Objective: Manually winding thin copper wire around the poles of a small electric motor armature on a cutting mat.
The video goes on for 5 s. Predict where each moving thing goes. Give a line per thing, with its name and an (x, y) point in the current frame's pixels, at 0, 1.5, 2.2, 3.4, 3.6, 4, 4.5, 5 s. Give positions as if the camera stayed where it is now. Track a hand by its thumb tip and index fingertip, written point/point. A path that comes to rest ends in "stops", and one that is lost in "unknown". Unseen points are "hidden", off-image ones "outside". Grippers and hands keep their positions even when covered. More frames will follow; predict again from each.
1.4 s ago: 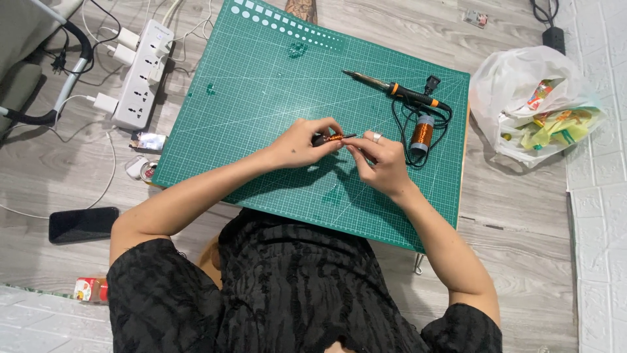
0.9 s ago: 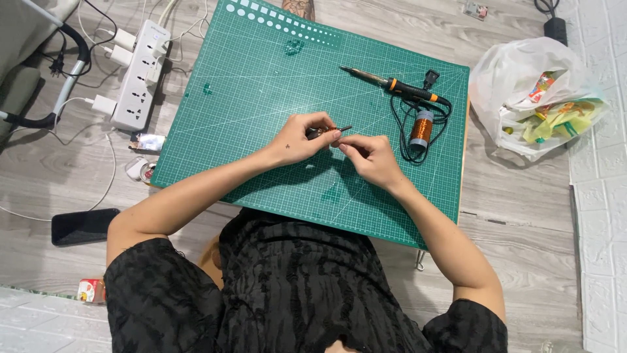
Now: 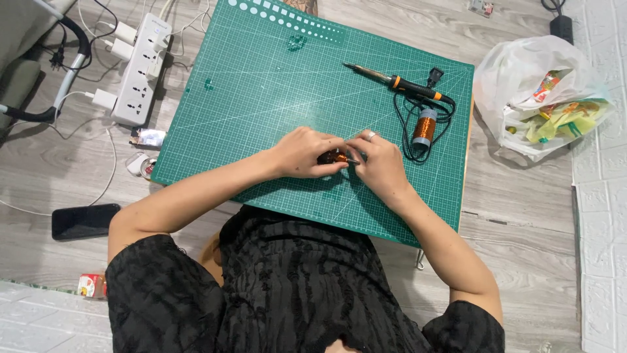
small copper-wound motor armature: (335, 157) (329, 129) (330, 143) (335, 152) (334, 148) (332, 137) stops
left hand: (345, 164)/(342, 154) (339, 135)/(340, 125) (341, 147)/(343, 137) (346, 158)/(351, 149) (343, 152)/(352, 144) (341, 143)/(345, 133) (339, 131)/(344, 127) (340, 139)/(343, 137)

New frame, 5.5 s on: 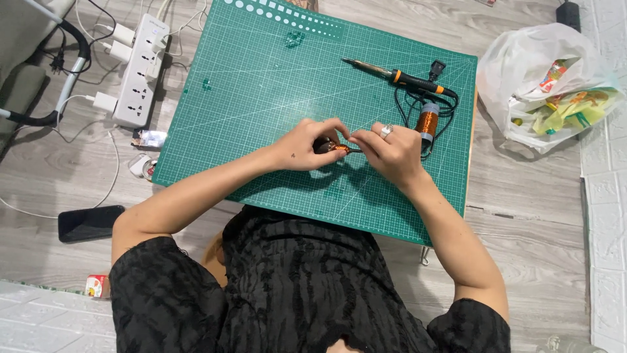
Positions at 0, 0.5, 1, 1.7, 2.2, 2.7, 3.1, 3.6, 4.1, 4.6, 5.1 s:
small copper-wound motor armature: (334, 147) (334, 139) (334, 141) (334, 141) (331, 126) (335, 143) (337, 149) (336, 144) (336, 144) (333, 136) (329, 129)
left hand: (344, 153)/(347, 140) (344, 142)/(349, 137) (342, 143)/(347, 132) (345, 144)/(351, 137) (339, 125)/(342, 119) (344, 146)/(343, 136) (344, 157)/(345, 139) (347, 150)/(349, 141) (346, 149)/(350, 141) (342, 141)/(342, 133) (337, 131)/(339, 125)
right hand: (354, 133)/(357, 135) (350, 140)/(353, 142) (352, 134)/(347, 137) (351, 140)/(354, 145) (355, 137)/(344, 137) (357, 134)/(353, 136) (356, 130)/(356, 134) (353, 135)/(355, 139) (353, 133)/(354, 138) (355, 134)/(353, 136) (355, 136)/(345, 135)

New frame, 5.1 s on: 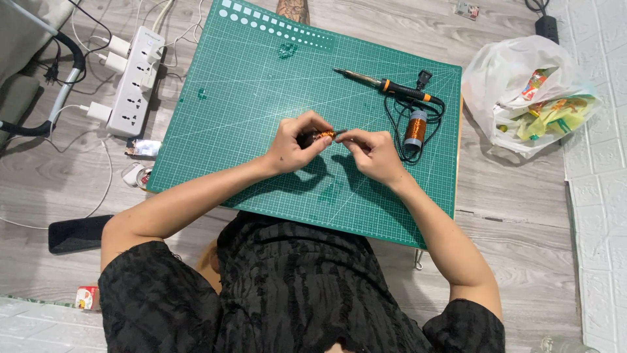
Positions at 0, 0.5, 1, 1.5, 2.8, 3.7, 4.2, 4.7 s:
small copper-wound motor armature: (321, 135) (326, 147) (332, 159) (331, 159) (322, 128) (329, 155) (329, 160) (329, 161)
left hand: (329, 137)/(331, 131) (334, 149)/(336, 142) (339, 165)/(337, 149) (342, 167)/(348, 150) (328, 126)/(331, 121) (338, 158)/(338, 145) (340, 165)/(341, 149) (340, 167)/(341, 160)
right hand: (347, 142)/(337, 141) (347, 143)/(336, 141) (347, 140)/(343, 139) (346, 146)/(348, 148) (348, 145)/(334, 143) (348, 146)/(343, 138) (342, 145)/(356, 149) (341, 146)/(369, 148)

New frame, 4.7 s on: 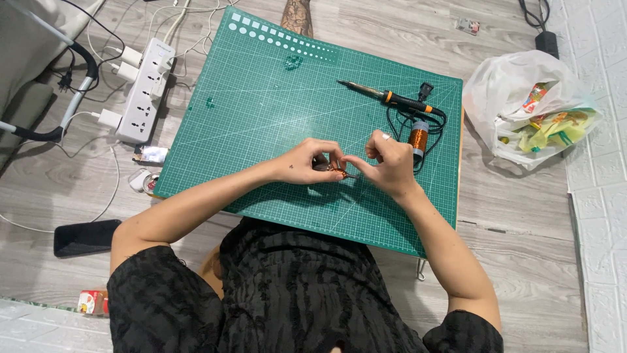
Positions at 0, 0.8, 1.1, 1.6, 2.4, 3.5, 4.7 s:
small copper-wound motor armature: (332, 170) (328, 143) (319, 126) (333, 157) (335, 174) (319, 120) (335, 185)
left hand: (343, 175)/(344, 169) (336, 142)/(337, 136) (324, 123)/(327, 120) (339, 156)/(342, 153) (342, 178)/(340, 171) (320, 117)/(320, 111) (340, 189)/(348, 173)
right hand: (344, 155)/(371, 157) (356, 149)/(368, 156) (350, 157)/(335, 154) (357, 150)/(344, 146) (347, 150)/(373, 163) (350, 160)/(334, 163) (355, 144)/(364, 138)

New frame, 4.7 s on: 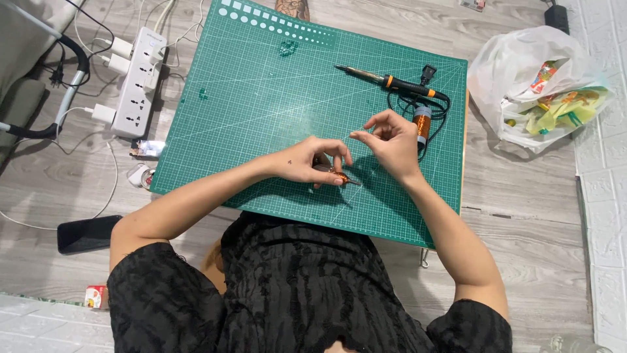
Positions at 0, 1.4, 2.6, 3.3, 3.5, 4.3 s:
small copper-wound motor armature: (335, 176) (312, 105) (317, 106) (336, 162) (336, 163) (332, 148)
left hand: (339, 180)/(348, 163) (316, 102)/(311, 99) (321, 106)/(321, 97) (340, 166)/(345, 141) (341, 165)/(347, 151) (339, 150)/(341, 144)
right hand: (355, 133)/(364, 127) (343, 142)/(327, 136) (354, 137)/(340, 134) (348, 135)/(348, 136) (350, 137)/(349, 139) (353, 136)/(353, 138)

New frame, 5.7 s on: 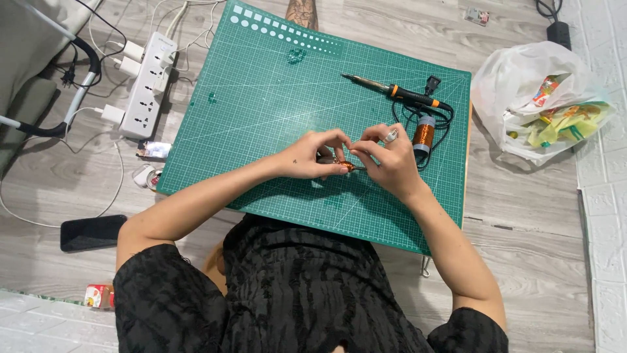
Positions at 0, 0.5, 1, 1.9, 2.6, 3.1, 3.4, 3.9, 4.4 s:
small copper-wound motor armature: (341, 166) (339, 169) (341, 172) (327, 125) (336, 160) (339, 167) (339, 163) (338, 173) (335, 155)
left hand: (346, 169)/(350, 150) (344, 174)/(351, 161) (346, 176)/(350, 165) (329, 123)/(332, 117) (343, 160)/(341, 158) (343, 170)/(347, 150) (343, 166)/(348, 159) (343, 176)/(346, 166) (342, 158)/(345, 155)
right hand: (352, 144)/(353, 147) (353, 143)/(355, 146) (353, 144)/(354, 145) (344, 147)/(338, 142) (349, 148)/(348, 145) (349, 152)/(351, 150) (357, 146)/(359, 142) (348, 158)/(356, 152) (351, 155)/(358, 154)

